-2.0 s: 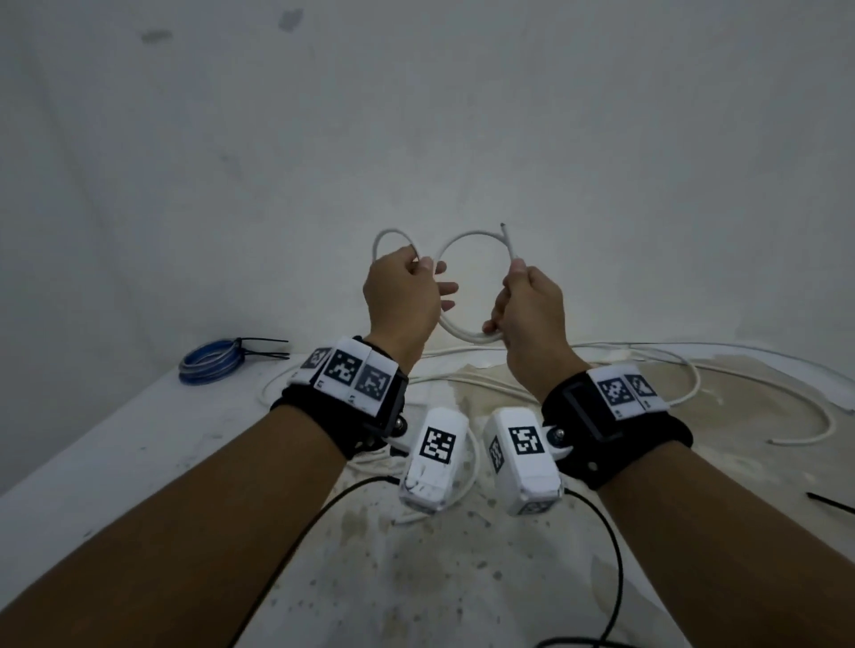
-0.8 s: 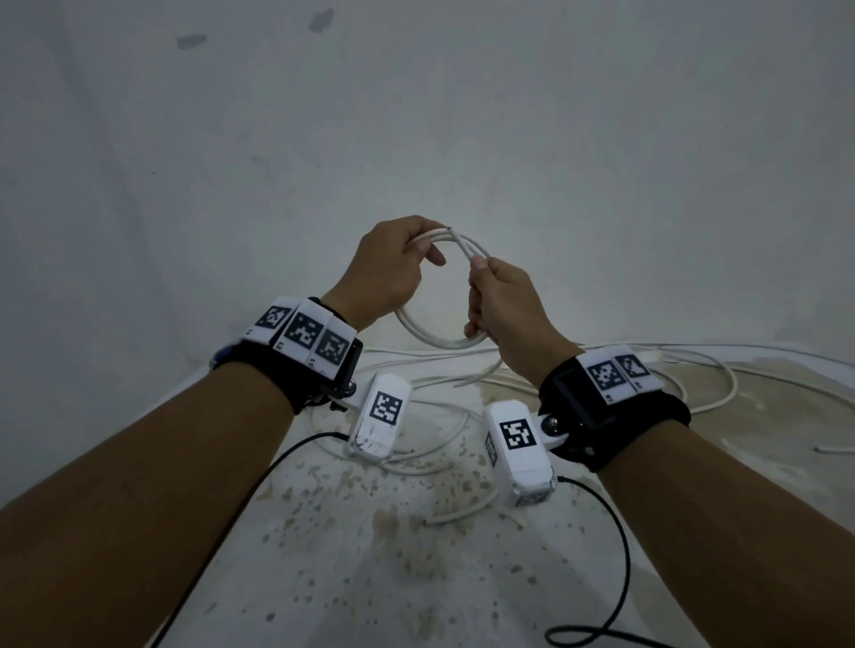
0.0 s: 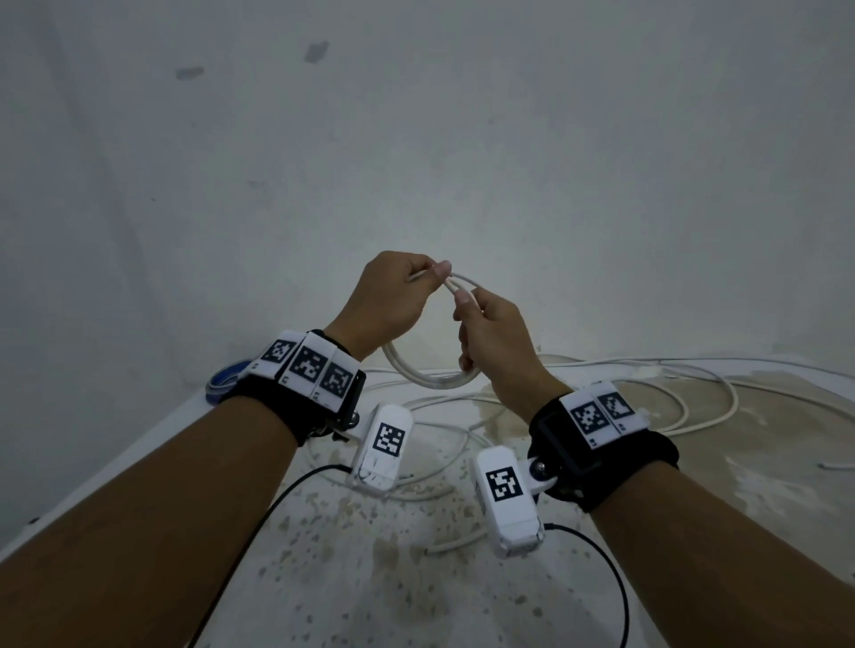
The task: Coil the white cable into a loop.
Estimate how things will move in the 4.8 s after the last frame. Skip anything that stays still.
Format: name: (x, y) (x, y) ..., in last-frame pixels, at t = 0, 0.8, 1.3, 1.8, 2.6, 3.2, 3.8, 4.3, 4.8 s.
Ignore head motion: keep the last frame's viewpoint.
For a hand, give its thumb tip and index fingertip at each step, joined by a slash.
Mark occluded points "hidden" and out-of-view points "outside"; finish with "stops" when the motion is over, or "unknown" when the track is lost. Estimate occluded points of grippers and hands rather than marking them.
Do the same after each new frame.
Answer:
short white cable: (433, 330) (438, 334) (447, 342) (481, 288) (470, 303) (469, 319) (445, 323) stops
left hand: (445, 258)/(444, 289) (428, 260)/(431, 288) (433, 262)/(434, 297) (446, 324)/(459, 356) (420, 330)/(431, 331) (404, 331)/(413, 330) (406, 279)/(414, 308) (401, 289)/(416, 310) (398, 291)/(414, 311)
right hand: (462, 289)/(456, 320) (472, 289)/(467, 300) (471, 291)/(451, 311) (545, 270)/(516, 289) (517, 283)/(510, 302) (511, 294)/(508, 310) (478, 305)/(469, 306) (469, 306)/(459, 314) (467, 296)/(468, 304)

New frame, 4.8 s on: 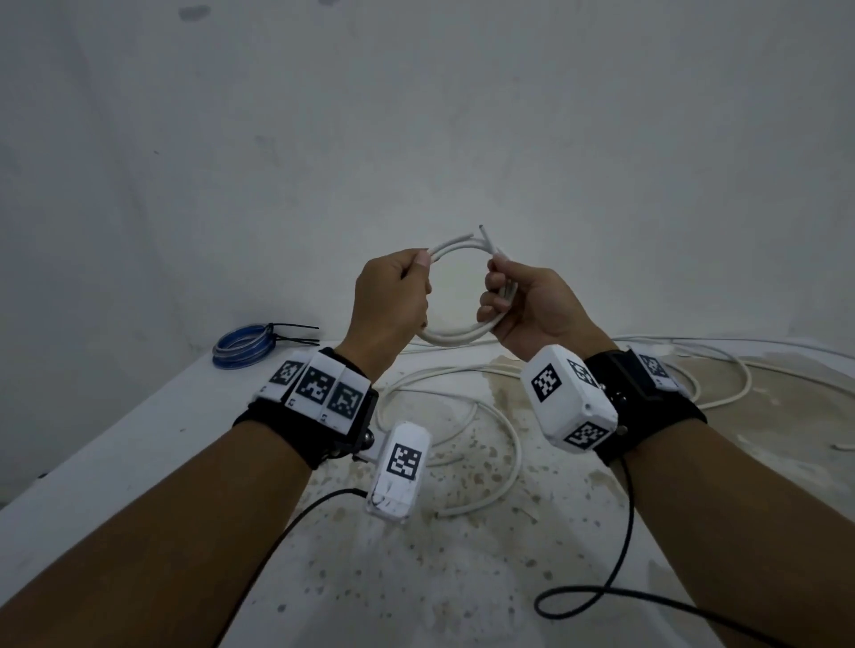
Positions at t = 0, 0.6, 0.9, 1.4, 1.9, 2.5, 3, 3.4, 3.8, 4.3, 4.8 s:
short white cable: (462, 290) (460, 319) (458, 317) (484, 287) (461, 294) (459, 314) (460, 324) (459, 332) (468, 310) (449, 328) (455, 330)
left hand: (417, 252)/(433, 275) (429, 269)/(451, 270) (422, 261)/(433, 275) (424, 294)/(439, 302) (418, 249)/(444, 250) (431, 265)/(460, 253) (458, 261)/(468, 269) (462, 265)/(466, 279) (427, 272)/(447, 259) (465, 261)/(465, 272) (457, 261)/(465, 274)
right hand: (489, 261)/(491, 268) (481, 287)/(482, 296) (486, 284)/(489, 290) (523, 274)/(520, 278) (482, 280)/(481, 288) (476, 295)/(473, 299) (478, 297)/(474, 303) (480, 278)/(475, 306) (499, 277)/(490, 293) (472, 282)/(463, 303) (485, 272)/(454, 298)

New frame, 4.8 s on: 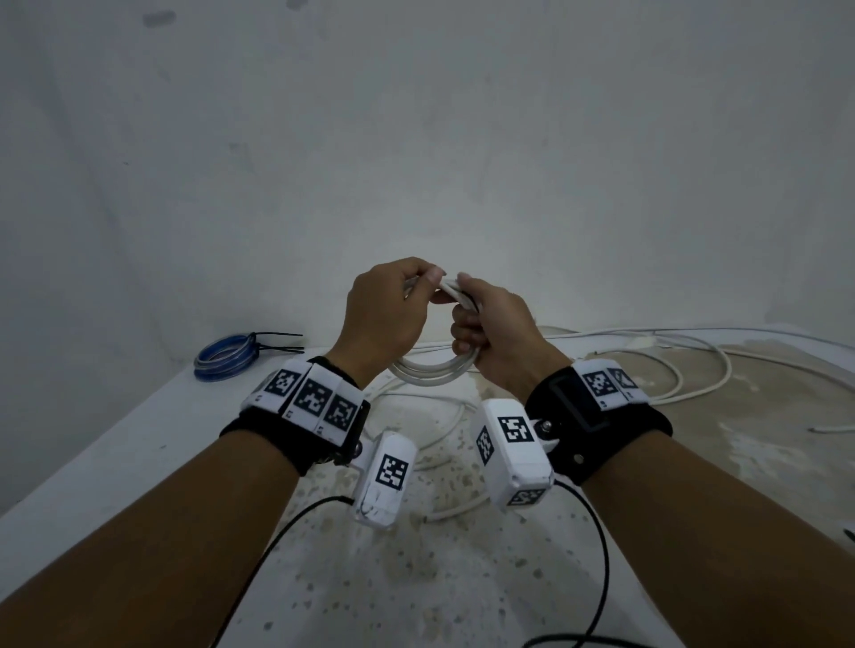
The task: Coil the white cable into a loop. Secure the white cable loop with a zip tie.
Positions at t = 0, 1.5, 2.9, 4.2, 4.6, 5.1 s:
short white cable: (436, 333) (664, 422) (461, 384) (436, 353) stops
black zip tie: hidden outside (467, 326) (436, 316) (437, 319) (441, 322)
left hand: (434, 263)/(443, 276) (683, 340)/(681, 364) (454, 324)/(454, 337) (428, 302)/(440, 309) stops
right hand: (463, 273)/(433, 300) outside (471, 323)/(464, 325) (442, 280)/(441, 303) (443, 296)/(439, 298) (448, 297)/(442, 303)

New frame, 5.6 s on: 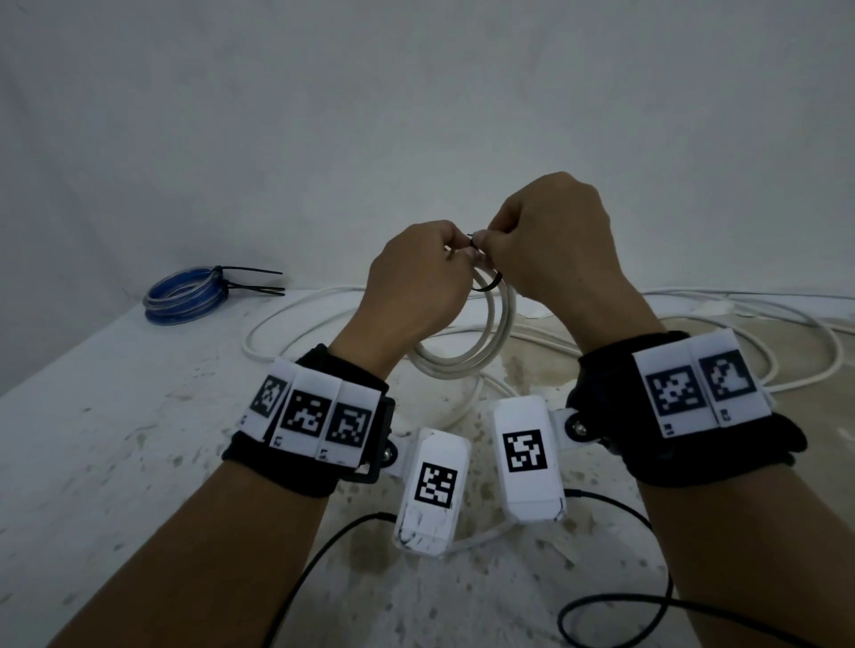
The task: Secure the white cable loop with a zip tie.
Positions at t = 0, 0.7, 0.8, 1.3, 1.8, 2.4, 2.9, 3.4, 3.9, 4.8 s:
short white cable: (460, 318) (482, 325) (488, 325) (501, 320) (462, 279) (477, 288) (498, 314) (498, 312) (497, 316) (480, 311)
black zip tie: (484, 267) (506, 255) (511, 250) (520, 226) (447, 199) (470, 205) (515, 229) (518, 217) (502, 193) (491, 206)
left hand: (469, 241)/(480, 250) (501, 247)/(515, 263) (501, 247)/(515, 264) (493, 232)/(502, 264) (429, 188)/(449, 214) (457, 199)/(476, 221) (497, 226)/(508, 254) (499, 227)/(505, 258) (486, 225)/(498, 246) (473, 220)/(486, 251)
right hand: (478, 223)/(490, 232) (515, 215)/(513, 221) (519, 207)/(516, 218) (531, 196)/(528, 215) (486, 210)/(469, 257) (502, 206)/(479, 231) (513, 216)/(507, 235) (511, 199)/(508, 237) (493, 184)/(485, 215) (481, 202)/(480, 218)

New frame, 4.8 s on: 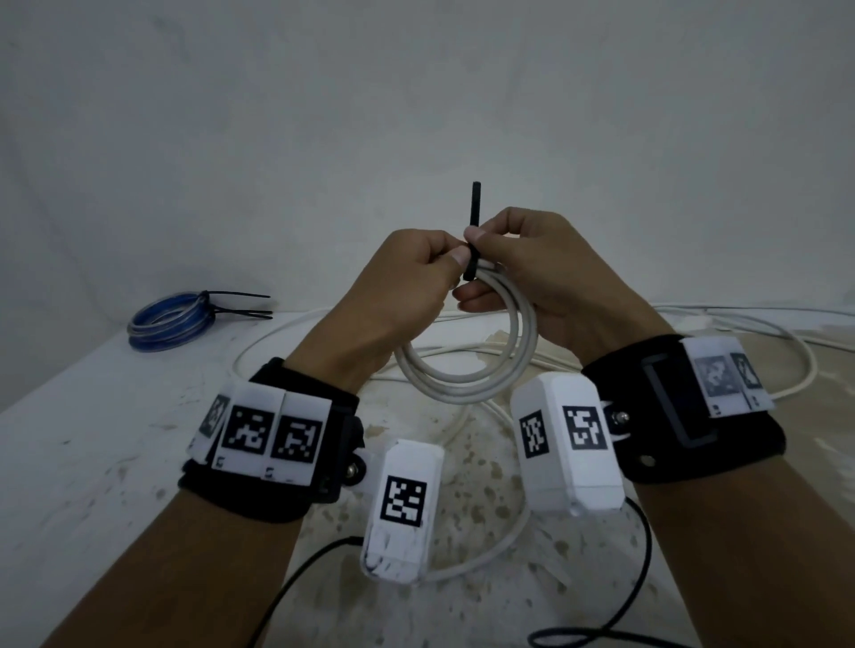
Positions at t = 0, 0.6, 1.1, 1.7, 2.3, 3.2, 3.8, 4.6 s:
short white cable: (466, 334) (483, 349) (490, 350) (482, 351) (485, 345) (480, 301) (384, 319) (247, 300)
black zip tie: (474, 233) (497, 246) (497, 241) (486, 234) (502, 241) (518, 216) (430, 225) (303, 265)
left hand: (457, 246)/(471, 276) (476, 267)/(489, 290) (482, 261)/(489, 292) (490, 268)/(485, 292) (481, 253)/(498, 281) (421, 235)/(460, 259) (327, 246)/(364, 275) (197, 334)/(202, 340)
right hand: (465, 229)/(464, 244) (496, 250)/(492, 261) (495, 241)/(495, 250) (482, 243)/(490, 256) (497, 241)/(497, 254) (521, 208)/(511, 227) (401, 253)/(426, 244) (280, 266)/(272, 278)

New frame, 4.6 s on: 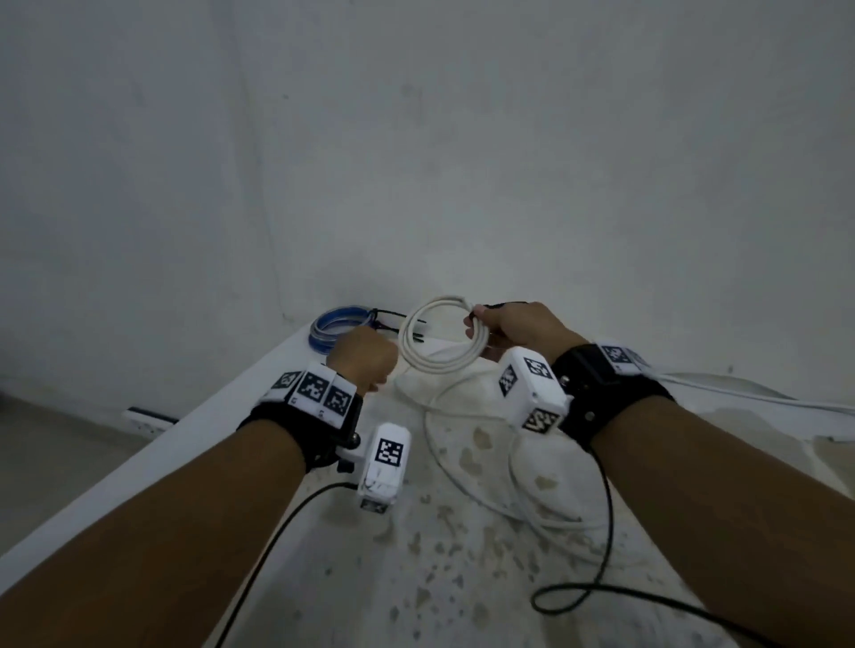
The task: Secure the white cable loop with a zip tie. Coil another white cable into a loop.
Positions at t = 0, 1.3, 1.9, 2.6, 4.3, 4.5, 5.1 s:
short white cable: (442, 334) (415, 355) stops
black zip tie: (492, 309) (447, 346) (466, 347) (466, 347) hidden hidden hidden
long white cable: hidden hidden hidden (736, 454) (734, 513) (749, 542) outside
left hand: (390, 354)/(396, 361) (430, 414)/(415, 422) (490, 402)/(470, 415) (727, 487)/(698, 465) (530, 400)/(557, 400) (581, 332)/(614, 335) (667, 317)/(638, 345)
right hand: (477, 309)/(471, 319) (455, 331)/(464, 362) (583, 370)/(591, 381) (808, 483)/(815, 462) outside outside outside

